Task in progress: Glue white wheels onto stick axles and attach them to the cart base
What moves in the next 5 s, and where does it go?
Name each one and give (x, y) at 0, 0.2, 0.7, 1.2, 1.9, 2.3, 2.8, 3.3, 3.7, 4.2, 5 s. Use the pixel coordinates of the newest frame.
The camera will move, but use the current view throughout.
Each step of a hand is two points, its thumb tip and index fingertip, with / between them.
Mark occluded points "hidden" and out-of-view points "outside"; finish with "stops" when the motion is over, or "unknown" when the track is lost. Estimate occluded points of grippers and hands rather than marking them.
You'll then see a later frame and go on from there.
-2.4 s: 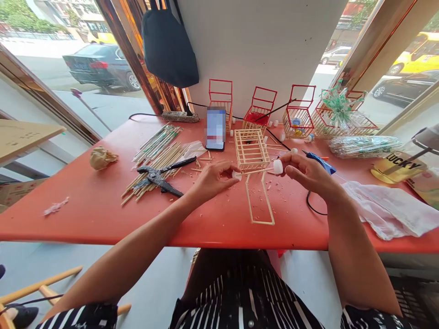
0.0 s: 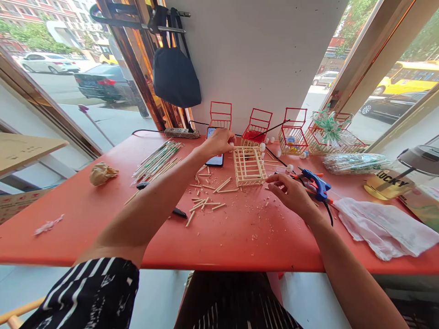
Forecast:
stick frame with axle and two white wheels: (249, 153) (249, 153) (250, 148) (260, 141) (252, 139) (248, 150) (246, 153) (246, 154) (247, 154) (247, 159) (250, 160)
left hand: (232, 149)/(234, 146) (232, 149)/(234, 147) (234, 143)/(235, 140) (246, 140)/(243, 132) (237, 145)/(239, 136) (238, 160)/(239, 162) (244, 168)/(252, 168) (247, 173)/(246, 177) (246, 173)/(245, 177) (230, 151)/(236, 147) (234, 150)/(240, 144)
right hand: (269, 184)/(267, 184) (269, 184)/(267, 184) (272, 178)/(270, 178) (268, 164)/(266, 161) (254, 163)/(253, 163) (256, 170)/(254, 174) (255, 173)/(254, 177) (253, 173)/(254, 178) (254, 176)/(253, 179) (252, 176)/(253, 180) (253, 178)/(249, 179)

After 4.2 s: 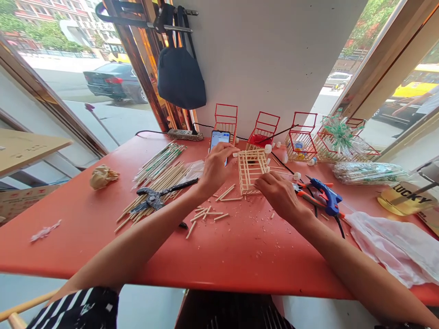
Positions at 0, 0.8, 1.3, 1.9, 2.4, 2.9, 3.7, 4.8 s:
right hand: (257, 185)/(259, 189) (259, 188)/(254, 189) (282, 152)/(279, 146) (271, 149)/(270, 148) (271, 147)/(270, 147) unknown

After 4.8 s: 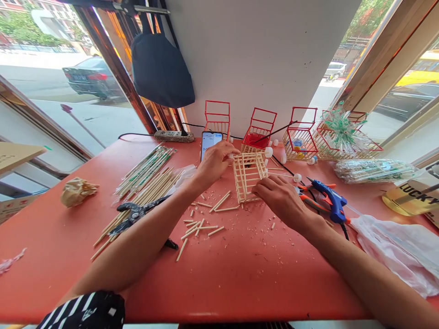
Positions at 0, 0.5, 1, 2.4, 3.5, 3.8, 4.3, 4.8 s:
right hand: (255, 193)/(255, 195) (257, 194)/(256, 194) (256, 190)/(255, 185) (268, 179)/(265, 174) (263, 186)/(262, 179) (264, 186)/(262, 179) (260, 188)/(260, 179) (261, 190)/(260, 185)

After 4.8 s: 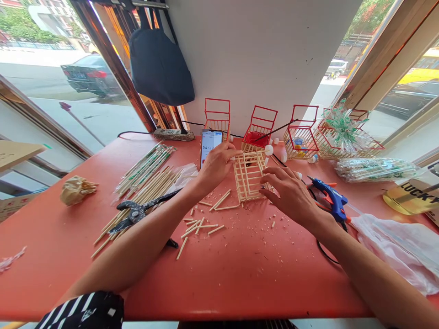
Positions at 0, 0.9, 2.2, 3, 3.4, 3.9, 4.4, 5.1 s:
right hand: (262, 189)/(261, 184) (262, 189)/(257, 190) (259, 193)/(259, 198) (259, 194)/(259, 198) (269, 176)/(266, 172) (266, 166)/(261, 161) (262, 161)/(257, 164) (262, 165)/(260, 160)

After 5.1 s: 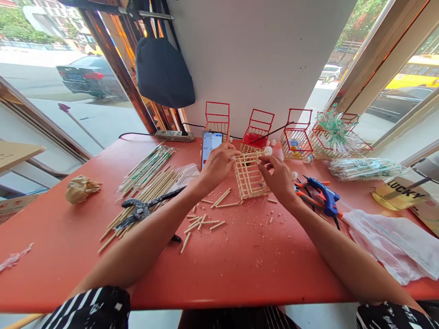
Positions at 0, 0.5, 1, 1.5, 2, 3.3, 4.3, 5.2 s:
right hand: (260, 164)/(258, 160) (250, 180)/(242, 170) (249, 184)/(241, 169) (249, 184)/(241, 169) (249, 184)/(242, 170) (259, 174)/(253, 169) (259, 191)/(258, 192) (260, 189)/(260, 194)

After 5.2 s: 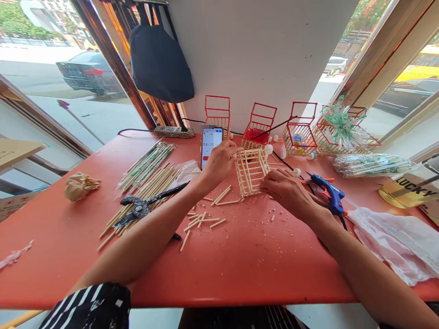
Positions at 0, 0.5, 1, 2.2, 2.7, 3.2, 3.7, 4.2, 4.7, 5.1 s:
stick frame with axle and two white wheels: (253, 167) (253, 167) (254, 166) (264, 184) (255, 215) (254, 218) (256, 216) stops
left hand: (234, 156)/(245, 150) (234, 156)/(245, 150) (234, 156)/(244, 149) (237, 175)/(246, 162) (227, 204)/(231, 196) (229, 209)/(231, 199) (229, 209)/(231, 199) (228, 208)/(234, 199) (229, 209)/(234, 199) (230, 207)/(236, 192)
right hand: (261, 187)/(262, 191) (262, 186)/(261, 192) (261, 187)/(261, 192) (289, 220)/(278, 219) (273, 248)/(266, 245) (264, 233)/(267, 222) (258, 213)/(261, 211) (259, 211)/(264, 215) (258, 210)/(263, 217) (257, 210)/(263, 218)

